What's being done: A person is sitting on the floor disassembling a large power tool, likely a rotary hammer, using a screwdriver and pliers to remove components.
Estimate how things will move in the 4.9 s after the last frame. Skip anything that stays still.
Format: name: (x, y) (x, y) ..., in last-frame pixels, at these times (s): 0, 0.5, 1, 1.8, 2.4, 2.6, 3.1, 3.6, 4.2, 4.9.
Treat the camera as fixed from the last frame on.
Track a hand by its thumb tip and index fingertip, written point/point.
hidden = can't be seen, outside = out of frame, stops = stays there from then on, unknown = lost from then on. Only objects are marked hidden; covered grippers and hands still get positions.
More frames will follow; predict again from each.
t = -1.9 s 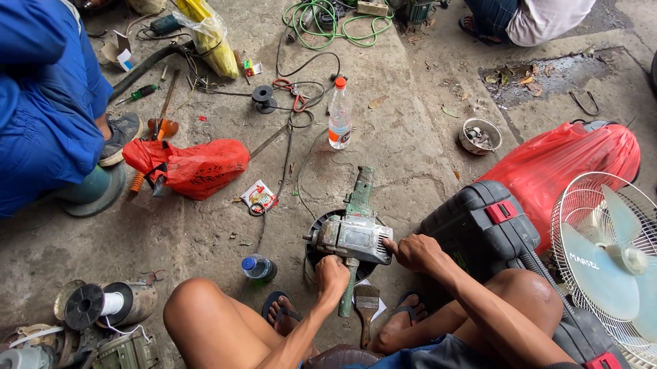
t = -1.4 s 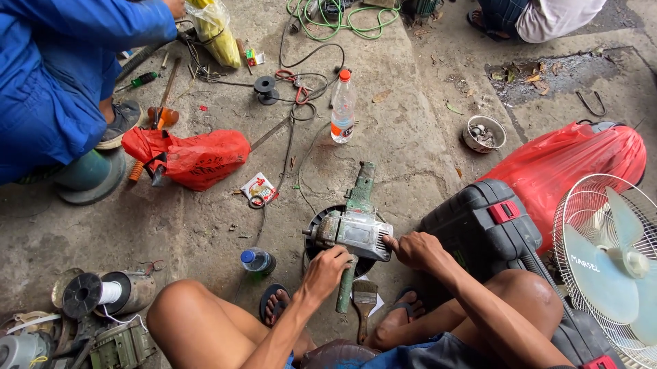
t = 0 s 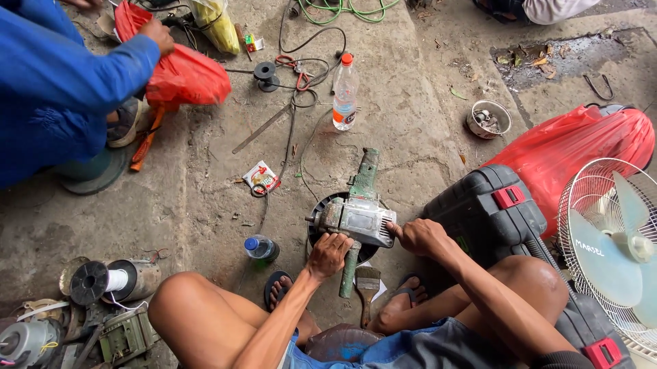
left hand: (348, 240)/(349, 242) (347, 240)/(348, 241) (348, 247)/(353, 241) (339, 243)/(351, 242) (339, 244)/(348, 240) (338, 244)/(348, 239) (335, 237)/(345, 238) (329, 241)/(342, 234) (326, 253)/(332, 244) (321, 254)/(322, 252)

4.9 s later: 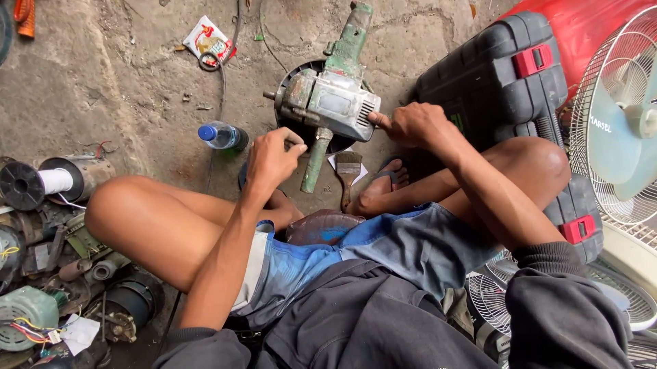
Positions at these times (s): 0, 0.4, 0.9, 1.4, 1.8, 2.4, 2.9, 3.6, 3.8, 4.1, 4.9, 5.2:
wire brush with yellow handle: hidden (405, 72) (413, 38) (334, 79) (352, 85) stops
large green and silver power drill: (334, 103) (325, 105) (325, 105) (325, 105) (325, 105) (318, 102) stops
small strip of sandpaper: (294, 145) (281, 133) (288, 134) (295, 137) (293, 137) (304, 148) (315, 155) (312, 149) (300, 144) (309, 144) (321, 137) (319, 136)
left hand: (299, 151)/(299, 148) (292, 134)/(283, 137) (301, 136)/(290, 139) (303, 142)/(299, 145) (306, 145)/(300, 143) (324, 172)/(303, 143) (326, 160)/(317, 152) (327, 157)/(310, 144) (304, 137)/(298, 135) (316, 131)/(321, 137) (318, 137)/(321, 139) (320, 139)/(320, 138)
right hand: (370, 115)/(404, 134) (412, 90)/(432, 82) (422, 63)/(435, 39) (367, 111)/(363, 79) (379, 127)/(388, 98) (319, 138)/(325, 136) (308, 135)/(317, 137) (327, 133)/(334, 135) (333, 148)/(341, 144) (334, 156)/(342, 148) (332, 148)/(340, 143) (333, 147)/(338, 143)

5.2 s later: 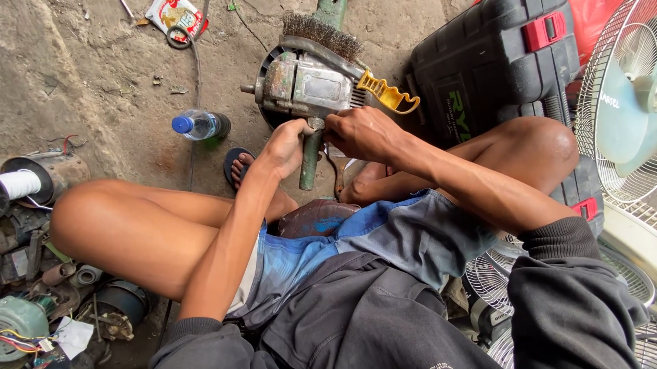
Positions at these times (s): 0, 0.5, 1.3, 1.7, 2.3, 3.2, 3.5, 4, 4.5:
small strip of sandpaper: (313, 125) (309, 137) (306, 140) (308, 137) (324, 145) hidden hidden hidden hidden
left hand: (315, 129)/(314, 127) (304, 117)/(305, 129) (315, 130)/(318, 127) (307, 120)/(316, 126) (314, 121)/(319, 132) (298, 129)/(301, 125) (307, 124)/(312, 118) (317, 126)/(310, 128) (315, 141)/(300, 139)
right hand: (329, 136)/(334, 132) (318, 136)/(323, 127) (310, 126)/(319, 126) (316, 126)/(323, 125) (341, 145)/(361, 140) (351, 129)/(365, 125) (343, 111)/(359, 109) (347, 110)/(357, 104) (325, 3)/(345, 10)

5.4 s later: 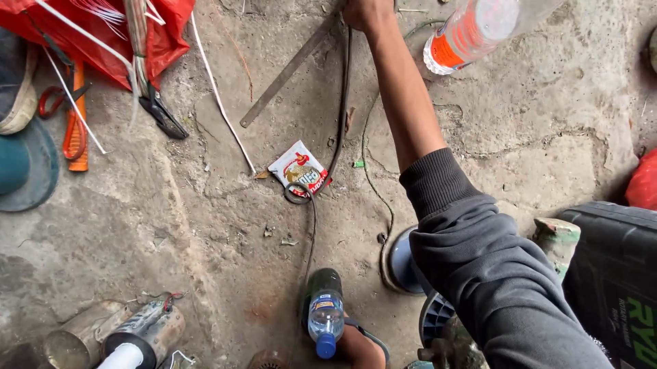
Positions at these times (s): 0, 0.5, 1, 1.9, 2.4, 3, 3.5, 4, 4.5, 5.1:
red-handled scissors: hidden (354, 11) (358, 42) (384, 237) (412, 254) outside outside outside outside outside
large green and silver power drill: hidden hidden (494, 325) outside outside outside outside outside outside outside
black power cable: (343, 108) (344, 109) (356, 147) outside (401, 356) (402, 330) (374, 336) stops

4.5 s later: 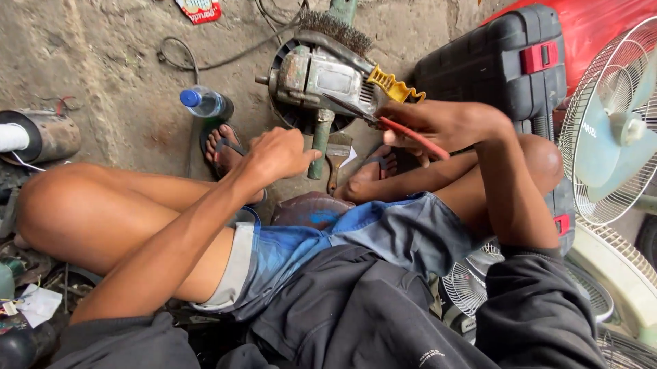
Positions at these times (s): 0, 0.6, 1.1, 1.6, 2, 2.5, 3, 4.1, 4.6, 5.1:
red-handled scissors: (382, 123) (364, 126) (350, 123) (368, 126) (365, 133) (369, 132) (368, 132) (341, 120) (353, 136) (380, 119)
large green and silver power drill: (328, 81) (315, 80) (306, 79) (312, 83) (315, 78) (310, 81) (311, 83) (307, 77) (319, 83) (317, 82)
left hand: (312, 150)/(289, 151) (332, 140)/(323, 146) (334, 145)/(321, 149) (336, 143)/(325, 147) (337, 143)/(326, 144) (333, 152)/(326, 155) (332, 143)/(325, 150) (334, 141)/(324, 144) (335, 143)/(327, 145) (335, 149)/(327, 144)
right hand: (390, 140)/(381, 127) (376, 135)/(381, 141) (311, 124)/(366, 128) (346, 127)/(367, 149) (349, 130)/(368, 146) (361, 139)/(386, 149) (348, 129)/(378, 147) (322, 120)/(331, 132) (348, 137)/(363, 137) (360, 134)/(363, 113)

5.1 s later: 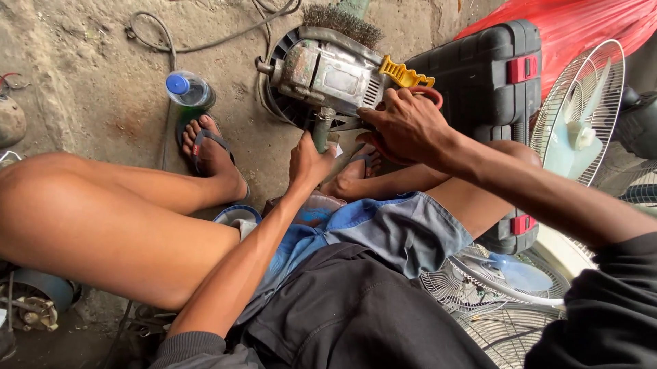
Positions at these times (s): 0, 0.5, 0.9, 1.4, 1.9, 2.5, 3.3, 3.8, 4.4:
red-handled scissors: (385, 121) (359, 120) (375, 122) (359, 135) (363, 142) (371, 131) (376, 130) (370, 134) (371, 143)
large green and silver power drill: (332, 77) (334, 77) (338, 83) (331, 79) (328, 72) (325, 66) (326, 68) (319, 67) (332, 65)
small strip of sandpaper: hidden hidden hidden hidden (294, 118) (305, 106) (299, 106) (296, 105) (301, 118)
left hand: (329, 146)/(320, 140) (293, 122)/(318, 132) (291, 122)/(315, 129) (288, 121)/(313, 131) (312, 105)/(305, 104) (309, 102)/(309, 99) (307, 103)/(308, 99) (292, 101)/(294, 103) (310, 109)/(317, 102)
right hand: (364, 135)/(367, 113) (355, 124)/(380, 130) (353, 118)/(371, 152) (346, 125)/(374, 154) (354, 132)/(367, 163) (363, 119)/(375, 161) (367, 112)/(375, 149) (362, 125)/(372, 153) (367, 130)/(348, 123)

